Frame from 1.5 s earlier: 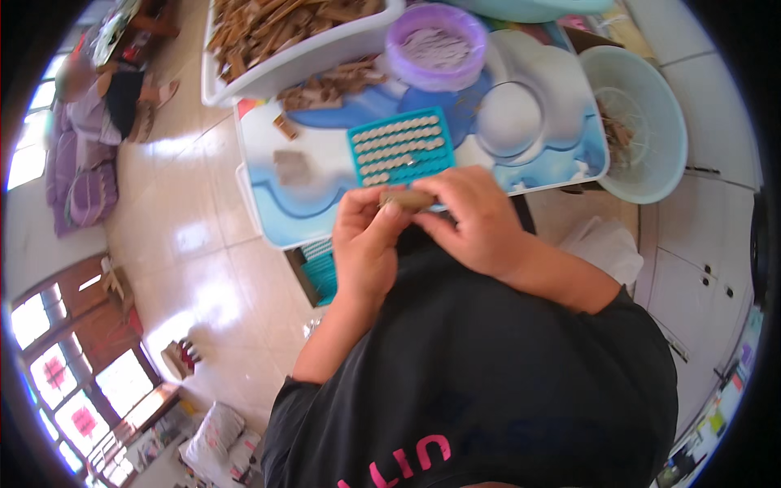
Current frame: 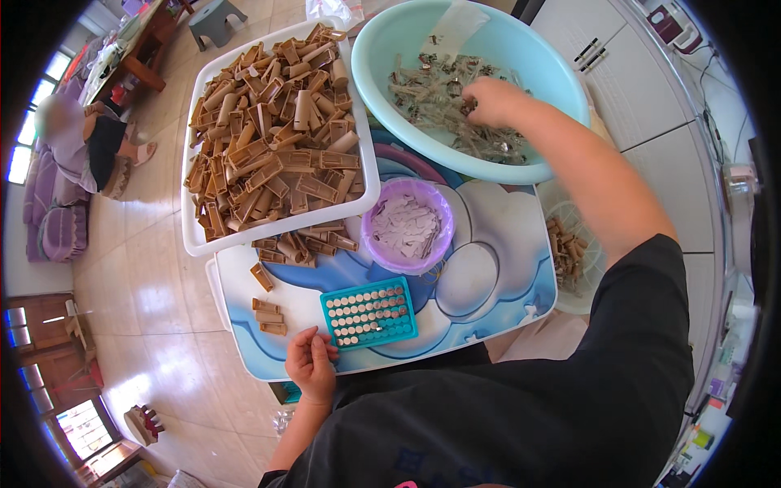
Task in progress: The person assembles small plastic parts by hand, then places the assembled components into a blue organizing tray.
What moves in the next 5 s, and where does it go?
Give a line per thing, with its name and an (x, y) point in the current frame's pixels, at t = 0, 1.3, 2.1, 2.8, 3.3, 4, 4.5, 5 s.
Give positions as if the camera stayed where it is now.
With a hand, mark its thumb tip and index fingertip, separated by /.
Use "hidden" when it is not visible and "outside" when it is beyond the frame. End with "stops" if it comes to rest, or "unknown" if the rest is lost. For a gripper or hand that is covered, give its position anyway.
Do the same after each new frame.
bunch of wired LED modules: (471, 107) (550, 37) (671, 227) (483, 254) stops
green circuit board with LED wire: hidden hidden hidden hidden hidden (418, 350) (396, 355) (414, 399)
right hand: (474, 124)/(465, 100) outside (671, 144)/(647, 108) (547, 209)/(541, 197) (576, 243)/(537, 221) (458, 380)/(454, 303) (412, 368)/(405, 357) (418, 401)/(404, 393)

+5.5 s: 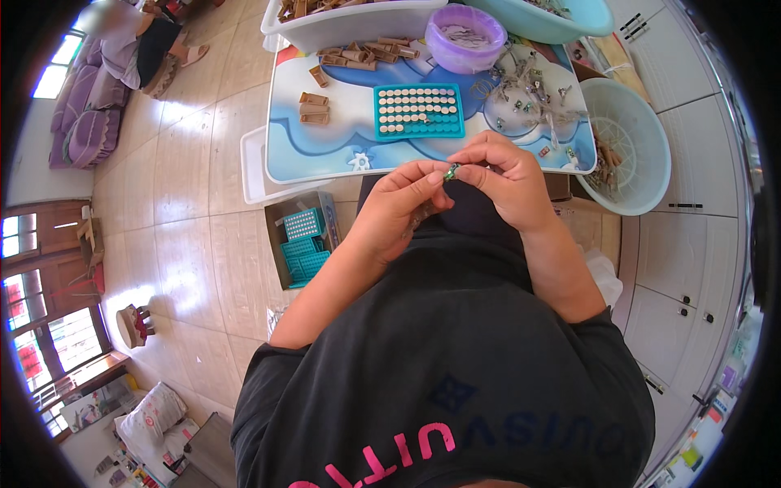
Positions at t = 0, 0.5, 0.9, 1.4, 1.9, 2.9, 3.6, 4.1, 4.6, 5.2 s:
green circuit board with LED wire: (450, 173) (448, 171) (463, 159) (455, 159) (455, 158) (433, 177) (424, 162) (429, 143) (440, 196) (438, 200)
brown plastic housing half: hidden hidden hidden hidden hidden hidden (393, 163) (421, 158) (426, 160) (425, 163)
pile of brown plastic shells: (366, 54) (366, 54) (366, 54) (368, 54) (329, 74) (333, 81) stops
left hand: (434, 169)/(444, 177) (435, 170)/(446, 180) (402, 152)/(408, 146) (383, 65)/(384, 45) (409, 63)/(405, 48) (308, 75)/(320, 68) (411, 154)/(413, 139) (411, 146)/(423, 135) (415, 148)/(426, 138) (416, 149)/(428, 143)
right hand: (461, 173)/(456, 161) (456, 168)/(453, 155) (462, 149)/(463, 152) (452, 149)/(448, 156) (453, 148)/(448, 154) (430, 167)/(427, 170) (427, 148)/(421, 153) (438, 137)/(436, 133) (436, 144)/(435, 136) (431, 143)/(435, 136)

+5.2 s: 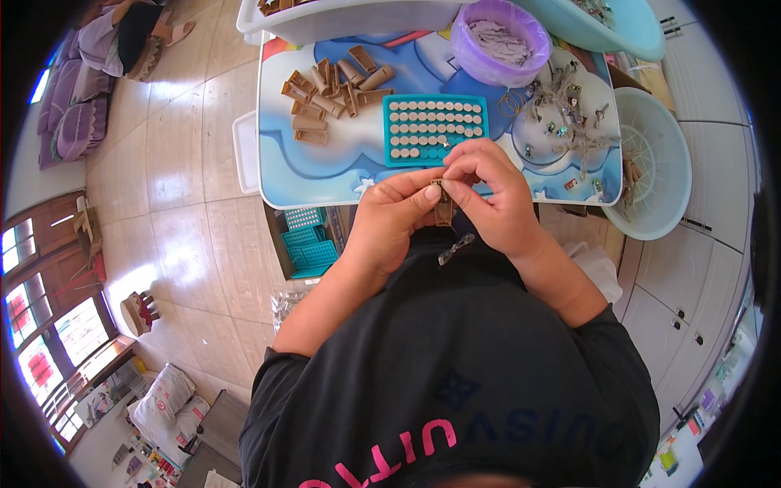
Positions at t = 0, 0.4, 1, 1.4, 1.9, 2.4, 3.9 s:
green circuit board with LED wire: (455, 249) (456, 247) (443, 238) (433, 238) (436, 230) (425, 236) (429, 223)
brown plastic housing half: (443, 204) (442, 202) (424, 182) (427, 183) (431, 189) (424, 193) (423, 186)
silver button battery: hidden hidden hidden hidden hidden (450, 143) (417, 175)
left hand: (433, 186)/(447, 172) (432, 184)/(444, 170) (413, 169)/(419, 153) (415, 170)/(421, 153) (422, 180)/(427, 159) (417, 183)/(423, 165) (412, 175)/(419, 160)
right hand: (452, 182)/(458, 178) (452, 182)/(459, 175) (443, 210)/(450, 194) (437, 213)/(442, 193) (444, 200)/(448, 184) (460, 153)/(462, 141) (429, 177)/(431, 170)

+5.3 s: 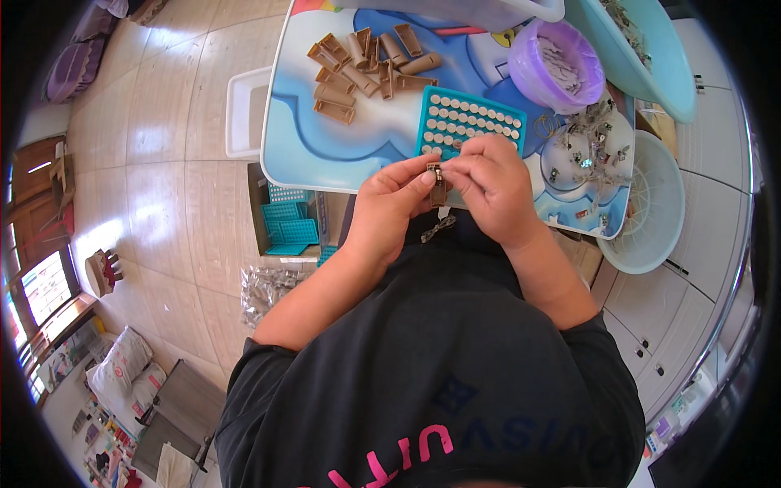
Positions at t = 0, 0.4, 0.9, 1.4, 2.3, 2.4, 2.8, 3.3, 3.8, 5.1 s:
brown plastic housing half: (437, 184) (437, 187) (437, 188) (435, 193) (433, 185) (433, 185) (431, 187) (430, 180) (435, 183) (457, 189)
brown plastic cover half: (420, 63) (420, 63) (420, 63) (420, 63) (420, 63) (422, 63) (430, 87) (441, 125) (452, 174) (465, 184)
silver button battery: hidden (437, 149) (439, 172) hidden hidden hidden hidden hidden hidden hidden
left hand: (430, 174)/(437, 157) (427, 172)/(438, 160) (431, 174)/(437, 162) (430, 170)/(435, 160) (428, 166)/(438, 160) (430, 165)/(439, 159) (427, 168)/(437, 162) (422, 160)/(434, 152) (427, 160)/(442, 152) (464, 195)/(452, 148)
right hand: (451, 172)/(458, 165) (453, 156)/(449, 147) (452, 176)/(460, 167) (454, 188)/(448, 171) (452, 67)/(458, 57) (442, 69)/(451, 57) (415, 65)/(431, 46) (452, 50)/(445, 31) (459, 197)/(459, 129) (466, 202)/(468, 158)

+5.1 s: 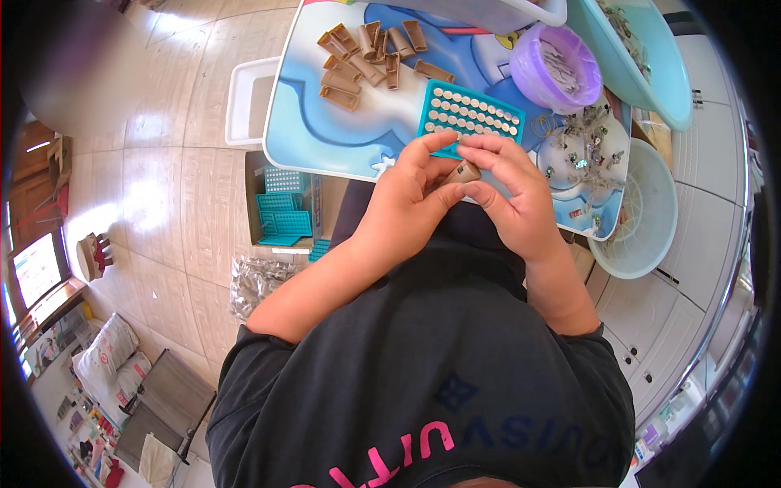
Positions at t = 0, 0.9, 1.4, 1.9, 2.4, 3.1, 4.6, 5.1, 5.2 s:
green circuit board with LED wire: hidden (437, 218) (430, 216) (445, 226) (453, 227) (452, 224) hidden hidden hidden
brown plastic housing half: (456, 178) (458, 174) (446, 176) (453, 182) (467, 180) (465, 178) (466, 175) (664, 209) (661, 219)
brown plastic cover half: (465, 173) (464, 172) (450, 177) (458, 183) (470, 181) (468, 179) (470, 175) (667, 208) (664, 219)
small white pull tab: hidden hidden hidden (586, 85) (487, 169) (482, 173) hidden hidden hidden
left hand: (463, 184)/(453, 139) (457, 168)/(468, 151) (447, 149)/(461, 146) (449, 154)/(468, 153) (461, 155)/(483, 160) (455, 150)/(480, 153) (458, 154)/(455, 144) (394, 60)/(377, 55) (397, 61)/(370, 55)
right hand: (465, 190)/(469, 148) (561, 103)/(561, 93) (559, 63)/(554, 53) (593, 81)/(590, 78) (497, 176)/(502, 170) (485, 174)/(491, 168) (460, 193)/(480, 181) (655, 214)/(659, 210) (655, 224)/(656, 224)

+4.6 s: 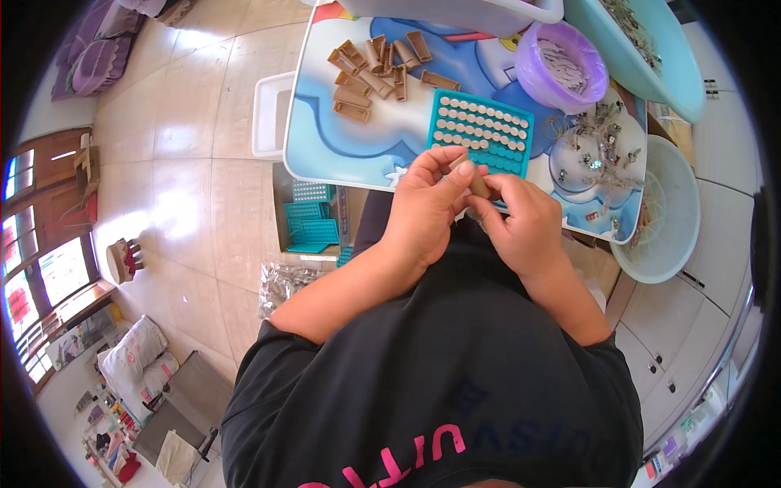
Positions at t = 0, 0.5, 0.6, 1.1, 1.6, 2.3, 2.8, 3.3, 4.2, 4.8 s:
brown plastic housing half: (475, 182) (683, 208) (682, 219) hidden hidden hidden hidden hidden hidden hidden
brown plastic cover half: (478, 182) (686, 207) (685, 218) hidden hidden hidden hidden hidden hidden hidden
brown plastic housing half: hidden hidden hidden (376, 73) (388, 122) (455, 168) (468, 192) (453, 184) (474, 193) (474, 199)
green circuit board with LED wire: hidden hidden hidden hidden (681, 145) (687, 165) (534, 244) (494, 233) (476, 251) (468, 238)
left hand: (465, 162)/(464, 152) (400, 74)/(383, 69) (405, 74)/(379, 70) (392, 74)/(383, 62) (418, 113)/(410, 111) (491, 164)/(487, 164) (499, 189)/(511, 191) (484, 179)/(490, 181) (463, 160)/(489, 163) (472, 175)/(488, 169)
right hand: (469, 200)/(489, 188) (674, 214)/(679, 209) (676, 225)/(678, 224) (614, 190)/(613, 174) (681, 141)/(681, 131) (689, 162)/(688, 154) (519, 202)/(506, 206) (499, 200)/(507, 190) (494, 187)/(502, 184) (494, 184)/(501, 179)

